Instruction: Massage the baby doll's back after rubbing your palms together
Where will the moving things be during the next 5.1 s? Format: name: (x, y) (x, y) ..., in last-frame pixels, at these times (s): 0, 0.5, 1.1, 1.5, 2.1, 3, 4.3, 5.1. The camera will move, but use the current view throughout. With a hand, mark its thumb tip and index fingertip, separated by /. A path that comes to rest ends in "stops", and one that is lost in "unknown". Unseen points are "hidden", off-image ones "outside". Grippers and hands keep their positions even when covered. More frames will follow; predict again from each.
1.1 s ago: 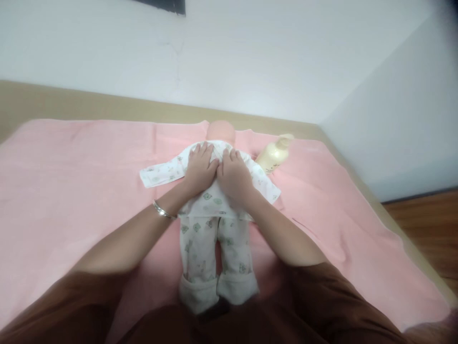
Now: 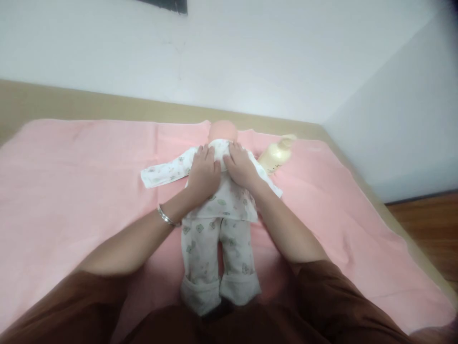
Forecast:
right hand: (227, 156)/(227, 147) (226, 160)/(229, 147) (224, 162)/(229, 149) (229, 152)/(229, 156) (225, 161)/(226, 155) (226, 156)/(229, 146) (225, 155)/(232, 142) (221, 161)/(216, 149)

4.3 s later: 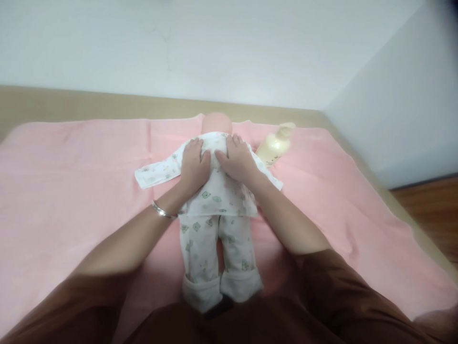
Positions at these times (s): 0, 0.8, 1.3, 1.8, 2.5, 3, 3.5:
right hand: (219, 150)/(227, 136) (216, 156)/(210, 144) (215, 154)/(202, 140) (239, 133)/(222, 113) (271, 107)/(261, 115) (270, 108)/(263, 130) (274, 113)/(266, 131)

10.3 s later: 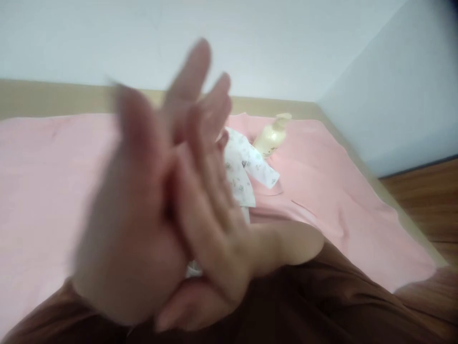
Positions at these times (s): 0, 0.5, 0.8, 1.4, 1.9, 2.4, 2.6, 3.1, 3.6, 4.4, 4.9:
baby doll in white patterned pajamas: (233, 186) (233, 186) (233, 186) (220, 191) stops

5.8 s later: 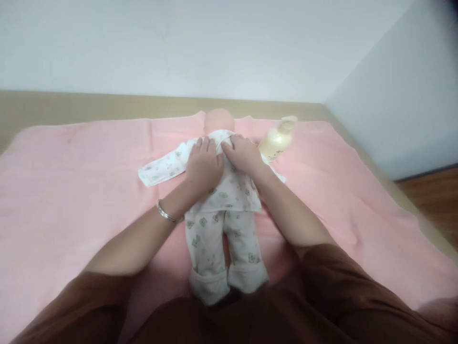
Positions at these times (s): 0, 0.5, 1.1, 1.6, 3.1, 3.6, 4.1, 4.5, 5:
left hand: (220, 155)/(214, 142) (208, 145)/(212, 146) (213, 148)/(212, 138) (208, 148)/(212, 145) (212, 149)/(209, 137) (217, 156)/(214, 143) (210, 149)/(213, 141) (219, 154)/(215, 141) (208, 145)/(213, 145)
right hand: (225, 143)/(227, 145) (216, 156)/(219, 143) (222, 144)/(225, 139) (219, 153)/(219, 146) (220, 146)/(224, 140) (220, 147)/(225, 140) (219, 151)/(222, 148) (223, 142)/(228, 140) (216, 155)/(217, 145)

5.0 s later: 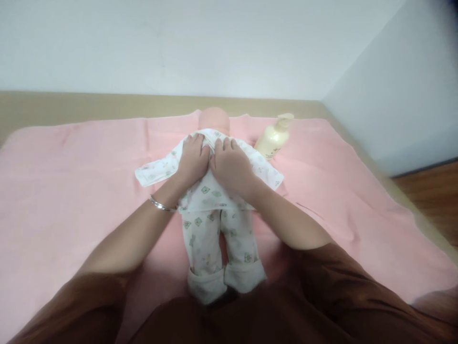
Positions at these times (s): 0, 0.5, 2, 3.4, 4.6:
left hand: (204, 145)/(210, 145) (206, 147)/(206, 138) (208, 148)/(208, 141) (215, 155)/(214, 144) (204, 145)/(208, 140)
right hand: (212, 155)/(213, 144) (217, 143)/(220, 140) (216, 144)/(220, 140) (219, 144)/(221, 139) (212, 155)/(217, 139)

